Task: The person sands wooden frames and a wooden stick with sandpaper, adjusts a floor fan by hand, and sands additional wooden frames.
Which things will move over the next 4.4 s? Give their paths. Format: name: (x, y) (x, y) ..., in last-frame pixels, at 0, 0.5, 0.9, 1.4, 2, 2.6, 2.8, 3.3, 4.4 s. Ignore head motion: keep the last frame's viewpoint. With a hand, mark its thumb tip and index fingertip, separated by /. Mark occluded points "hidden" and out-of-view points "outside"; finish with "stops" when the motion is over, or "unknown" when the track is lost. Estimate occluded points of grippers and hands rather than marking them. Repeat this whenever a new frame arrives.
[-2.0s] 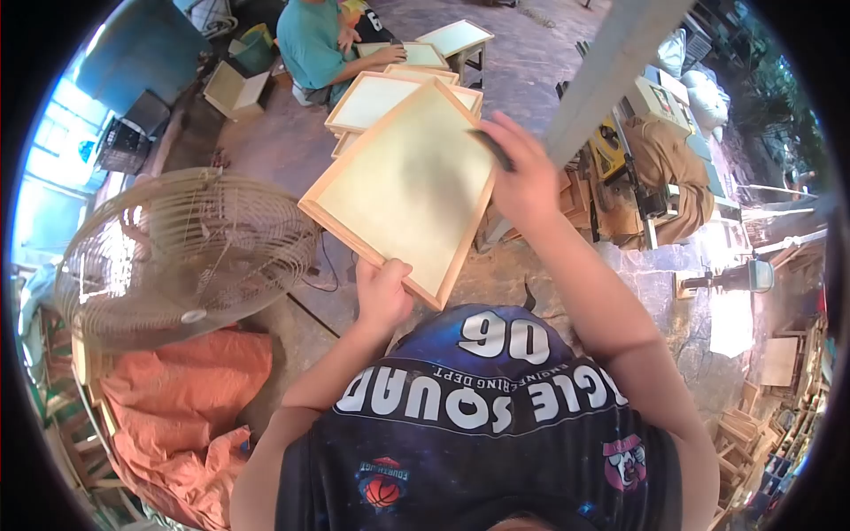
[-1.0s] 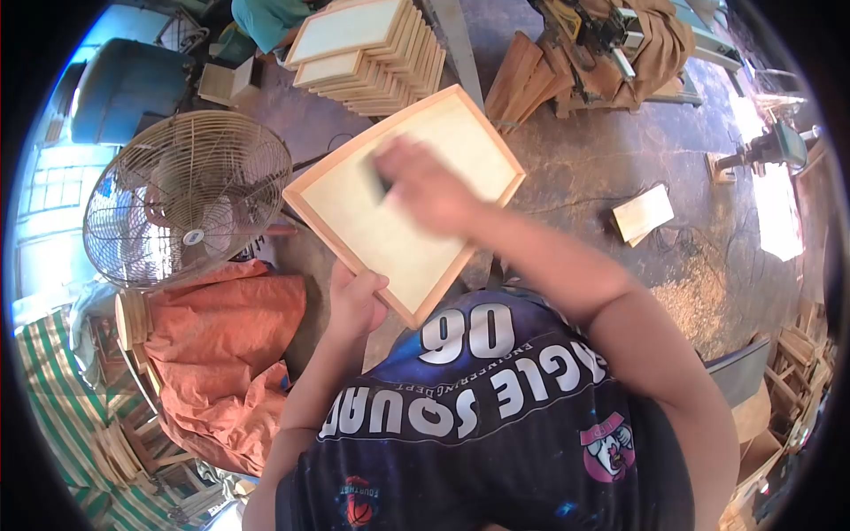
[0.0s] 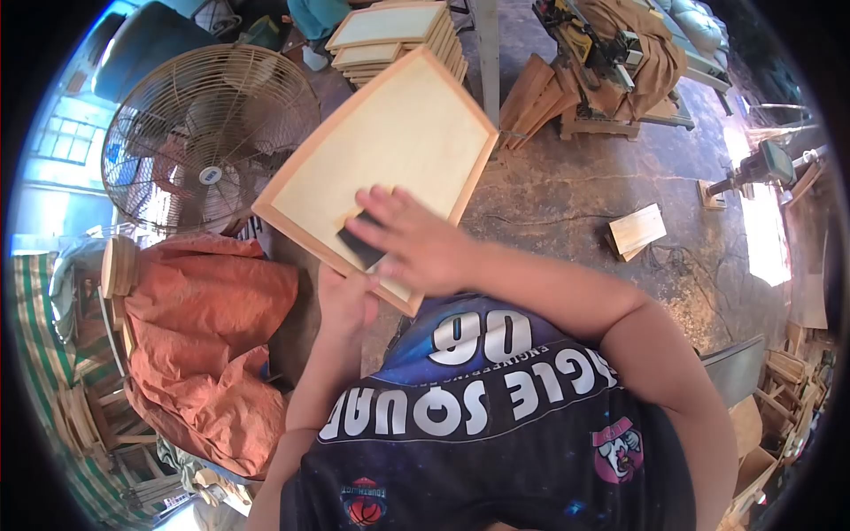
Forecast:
wooden frame with pale panel: (385, 173) (359, 200) (367, 236) (382, 225) (346, 218) (350, 237) (379, 265) (381, 256) (383, 259)
dark sandpaper sheet: (364, 239) (421, 193) (392, 226) (368, 300) (380, 276) (451, 184) (419, 220) (372, 264) (366, 263)
left hand: (371, 279)/(358, 221) (325, 293)/(324, 234) (323, 310)/(328, 256) (328, 294)/(338, 247) (315, 276)/(315, 230) (336, 286)/(319, 239) (356, 291)/(323, 241) (365, 274)/(366, 267) (354, 265)/(360, 292)
right hand: (387, 257)/(365, 210) (427, 203)/(415, 162) (401, 241)/(375, 216) (393, 296)/(358, 281) (411, 295)/(376, 296) (457, 196)/(446, 164) (427, 224)/(413, 205) (378, 256)/(380, 235) (386, 278)/(403, 278)

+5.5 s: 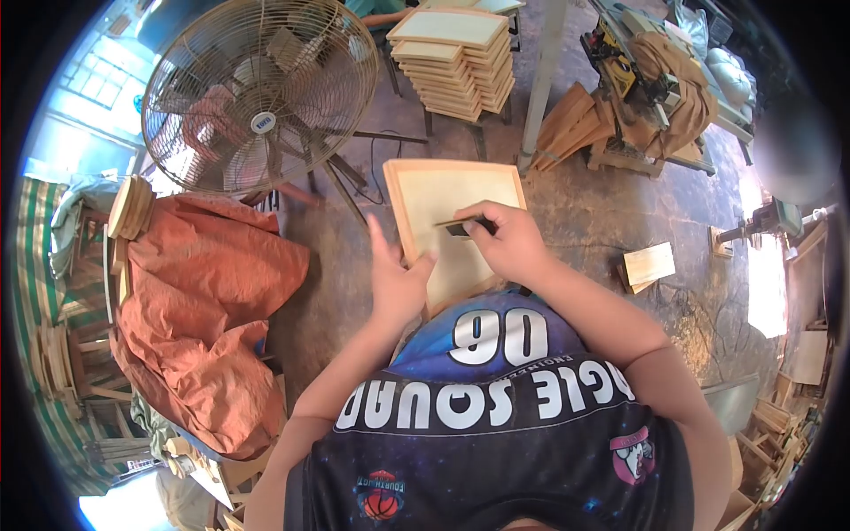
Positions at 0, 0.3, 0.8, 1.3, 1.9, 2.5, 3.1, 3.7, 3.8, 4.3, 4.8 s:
wooden frame with pale panel: (454, 223) (447, 234) (385, 161) (392, 175) (456, 190) (433, 209) (425, 221) (416, 222) (411, 214) (395, 184) (378, 157)
dark sandpaper sheet: (464, 226) (444, 277) (412, 239) (448, 215) (455, 231) (434, 237) (452, 242) (441, 284) (458, 280) (436, 263) (509, 151)
left hand: (429, 250)/(420, 225) (425, 260)/(440, 247) (356, 198)/(375, 183) (361, 211)/(380, 196) (407, 227)/(429, 218) (409, 231)/(429, 229) (401, 231)/(424, 227) (386, 227)/(404, 222) (385, 228)/(402, 221) (355, 220)/(375, 202) (297, 227)/(330, 193)
right hand: (467, 228)/(460, 219) (463, 272)/(444, 266) (452, 250)/(415, 243) (441, 224)/(443, 206) (455, 187)/(472, 212) (434, 264)/(443, 221) (475, 241)/(460, 226) (472, 280)/(435, 278) (488, 266)/(451, 262) (472, 273)/(430, 274) (529, 160)/(497, 149)

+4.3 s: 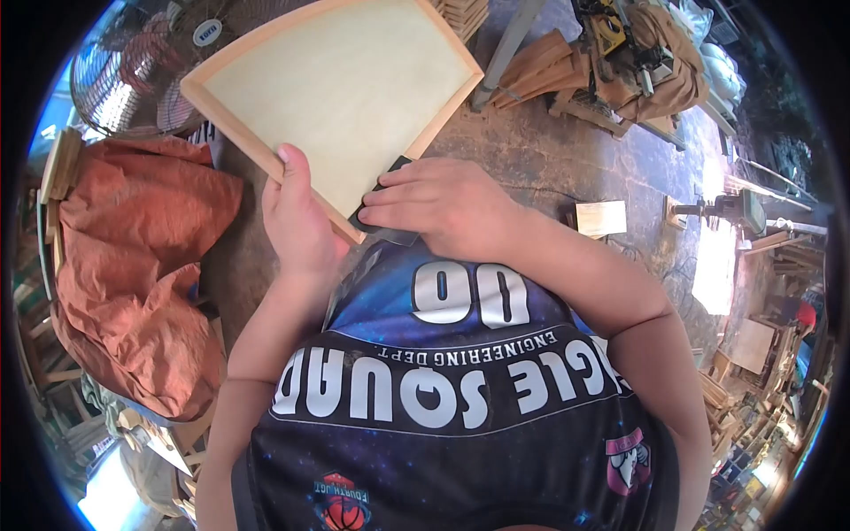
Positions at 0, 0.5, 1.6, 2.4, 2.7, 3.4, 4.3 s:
wooden frame with pale panel: (339, 100) (319, 63) (360, 77) (377, 72) (361, 81) (435, 113) outside
dark sandpaper sheet: (382, 202) (485, 77) (443, 129) (508, 81) (504, 82) hidden (599, 125)
left hand: (281, 145)/(310, 123) (203, 161)/(250, 112) (278, 133)/(313, 104) (279, 110)/(308, 92) (251, 134)/(279, 112) (179, 195)/(227, 140) (482, 81)/(477, 54)
right hand: (426, 216)/(375, 215) (507, 91)/(473, 71) (469, 159)/(436, 135) (494, 106)/(472, 82) (509, 104)/(491, 83) (668, 116)/(649, 94) (589, 110)/(590, 100)

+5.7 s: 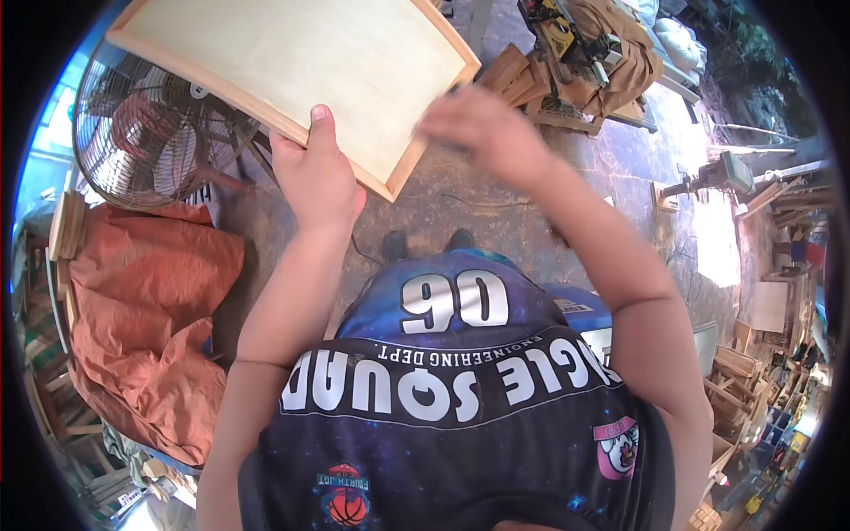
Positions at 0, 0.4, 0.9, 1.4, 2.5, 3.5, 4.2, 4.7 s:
wooden frame with pale panel: (312, 60) (307, 52) (294, 37) (293, 60) (299, 64) (368, 93) (402, 56) (393, 81)
dark sandpaper sheet: (445, 106) (445, 125) (428, 139) (449, 105) (412, 162) (502, 117) (458, 154) (419, 164)
left hand: (322, 106)/(307, 84) (318, 94)/(304, 85) (310, 102)/(292, 85) (309, 131)/(298, 112) (303, 119)/(292, 106) (311, 135)/(310, 118) (372, 141)/(349, 106) (348, 133)/(346, 132)
right hand: (468, 144)/(425, 128) (430, 164)/(399, 138) (416, 202)/(386, 183) (448, 140)/(426, 128) (412, 207)/(382, 194) (509, 97)/(494, 93) (477, 142)/(467, 127) (430, 199)/(395, 185)

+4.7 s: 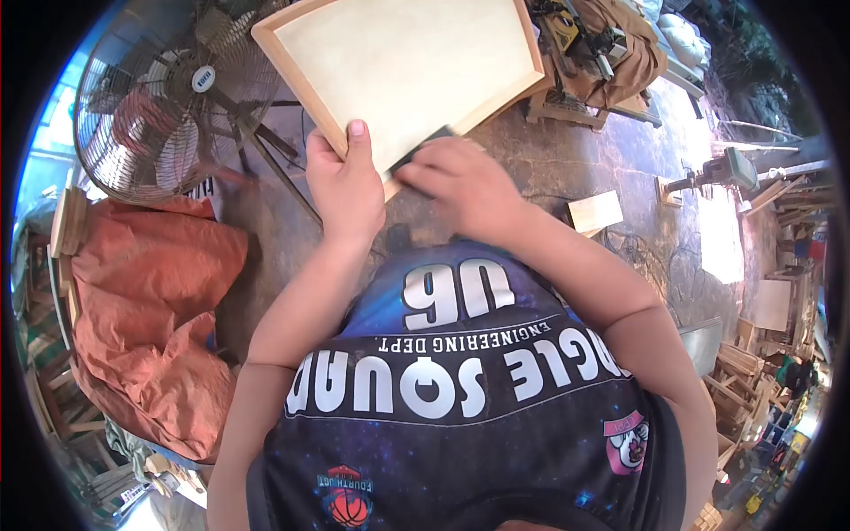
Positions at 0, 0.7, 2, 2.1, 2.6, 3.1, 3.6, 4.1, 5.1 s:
wooden frame with pale panel: (398, 69) (399, 64) (391, 94) (414, 97) (418, 66) (424, 42) (375, 81) (413, 69) (317, 50)
dark sandpaper sheet: (425, 153) (415, 170) (467, 142) (419, 182) (453, 145) (431, 137) (569, 89) (554, 127) (446, 127)
left hand: (353, 121)/(350, 121) (356, 112)/(364, 105) (315, 152)/(321, 139) (340, 145)/(343, 135) (371, 118)/(372, 105) (366, 103)/(360, 85) (264, 169)/(265, 148) (239, 173)/(292, 80) (339, 117)/(334, 95)
right hand: (435, 188)/(401, 173) (427, 194)/(397, 186) (490, 163)/(465, 146) (434, 216)/(404, 200) (489, 158)/(456, 141) (463, 158)/(429, 133) (574, 87)/(569, 74) (540, 119)/(526, 120) (469, 156)/(439, 146)

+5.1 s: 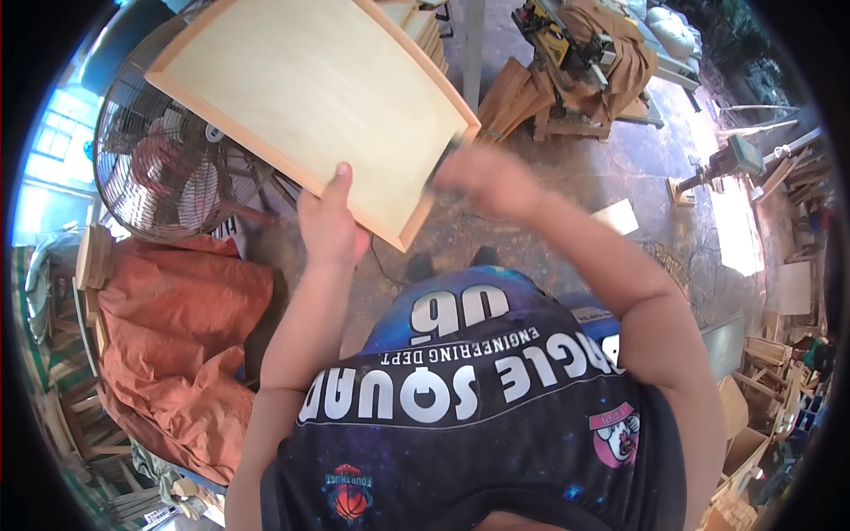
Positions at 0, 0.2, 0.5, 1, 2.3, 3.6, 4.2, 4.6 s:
wooden frame with pale panel: (319, 104) (325, 102) (325, 94) (319, 85) (350, 116) (411, 146) (406, 132) (409, 122)
dark sandpaper sheet: (446, 162) (431, 182) (422, 181) (460, 143) (431, 191) (552, 81) (439, 169) (417, 182)
left hand: (346, 165)/(340, 143) (342, 156)/(337, 135) (340, 149)/(335, 129) (354, 155)/(349, 136) (340, 159)/(342, 147) (325, 242)/(353, 191) (343, 215)/(356, 172) (339, 189)/(373, 158)
right hand: (470, 187)/(441, 181) (457, 203)/(429, 196) (447, 211)/(419, 208) (483, 158)/(454, 150) (458, 208)/(425, 207) (549, 90)/(547, 81) (480, 176)/(456, 158) (443, 203)/(410, 196)

